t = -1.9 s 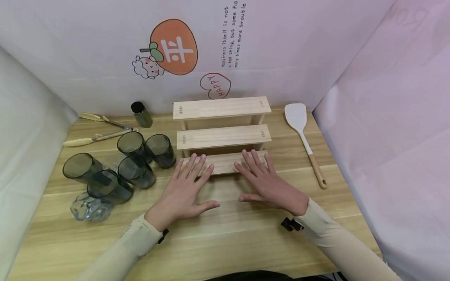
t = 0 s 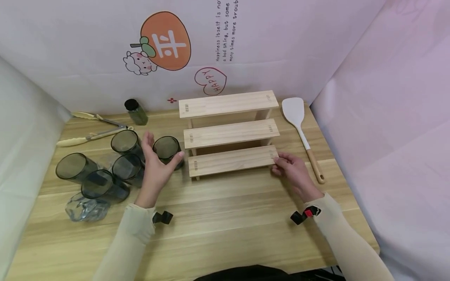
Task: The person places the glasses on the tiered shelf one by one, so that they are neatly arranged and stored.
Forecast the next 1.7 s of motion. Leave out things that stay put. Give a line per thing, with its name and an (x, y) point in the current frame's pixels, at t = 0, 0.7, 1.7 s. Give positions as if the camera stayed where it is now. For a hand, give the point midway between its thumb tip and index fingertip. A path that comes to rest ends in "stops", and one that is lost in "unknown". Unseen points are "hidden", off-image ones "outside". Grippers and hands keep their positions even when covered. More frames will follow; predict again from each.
tall smoky blue glass: (169, 152) (168, 154) (180, 111)
left hand: (169, 140) (174, 148) (189, 106)

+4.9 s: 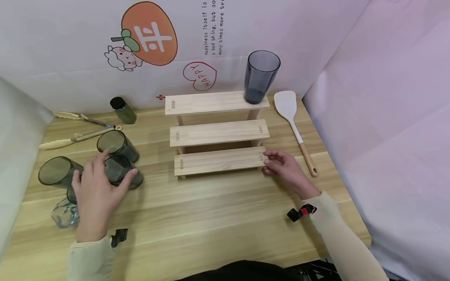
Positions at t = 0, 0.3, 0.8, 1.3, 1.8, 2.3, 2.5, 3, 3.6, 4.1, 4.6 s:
tall smoky blue glass: (123, 171) (132, 172) (141, 169) (142, 169) (142, 169) (139, 163) (138, 146) (180, 89) (206, 77) (215, 74) (221, 76)
left hand: (125, 161) (136, 162) (143, 162) (148, 164) (150, 163) (147, 155) (147, 137) (190, 77) (217, 59) (227, 57) (232, 60)

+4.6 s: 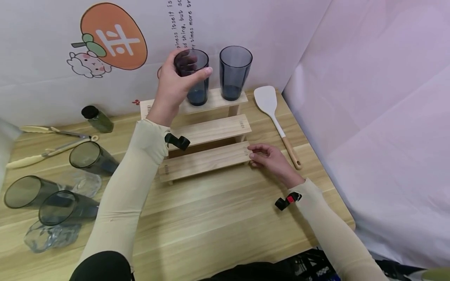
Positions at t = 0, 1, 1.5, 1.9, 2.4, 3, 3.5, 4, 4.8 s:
tall smoky blue glass: (94, 158) (94, 158) (94, 158) (94, 158) (105, 160) (110, 161) (115, 161) stops
left hand: (203, 59) (172, 54) (93, 126) (96, 142) (103, 149) (117, 151) (123, 154) (122, 155) (125, 151)

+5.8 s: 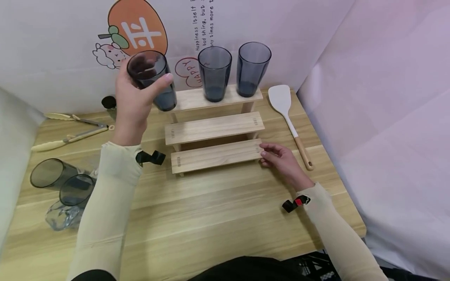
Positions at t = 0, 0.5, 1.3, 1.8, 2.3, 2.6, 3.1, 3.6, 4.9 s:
tall smoky blue glass: (155, 80) (166, 76) stops
tall smoky blue glass: (77, 190) (77, 190) (77, 190) (77, 190) (77, 190) (87, 189) (98, 189) (99, 188) (110, 183)
left hand: (164, 68) (175, 62) (176, 63) (141, 96) (89, 162) (89, 175) (105, 176) (100, 179) (116, 178)

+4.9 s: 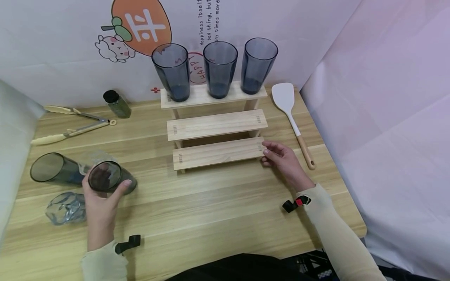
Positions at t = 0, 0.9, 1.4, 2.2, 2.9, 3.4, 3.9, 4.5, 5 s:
tall smoky blue glass: (112, 179) (142, 149) (234, 111) (258, 106) stops
tall smoky blue glass: (56, 169) (56, 169) (56, 169) (56, 169) (56, 169) (56, 169) (56, 169) (63, 170) (87, 171)
small clear glass: (101, 158) (101, 158) (101, 158) (101, 158) (101, 158) (101, 158) (101, 158) (101, 158) (112, 157)
left hand: (118, 174) (153, 143) (242, 100) (269, 95) (264, 96) (182, 131) (52, 157) (57, 165) (86, 162)

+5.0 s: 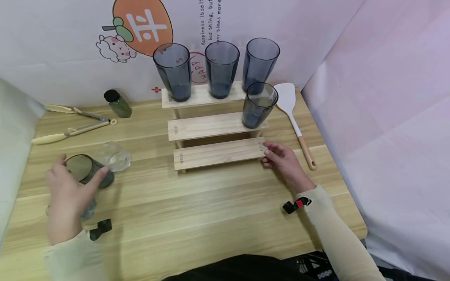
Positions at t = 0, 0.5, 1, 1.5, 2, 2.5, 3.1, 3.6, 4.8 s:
tall smoky blue glass: (89, 171) (99, 171) (103, 172) (108, 174) (136, 141) (167, 114) (173, 112) (180, 111) (181, 111)
left hand: (87, 162) (97, 164) (104, 167) (115, 167) (145, 135) (175, 104) (181, 101) (189, 101) (110, 157)

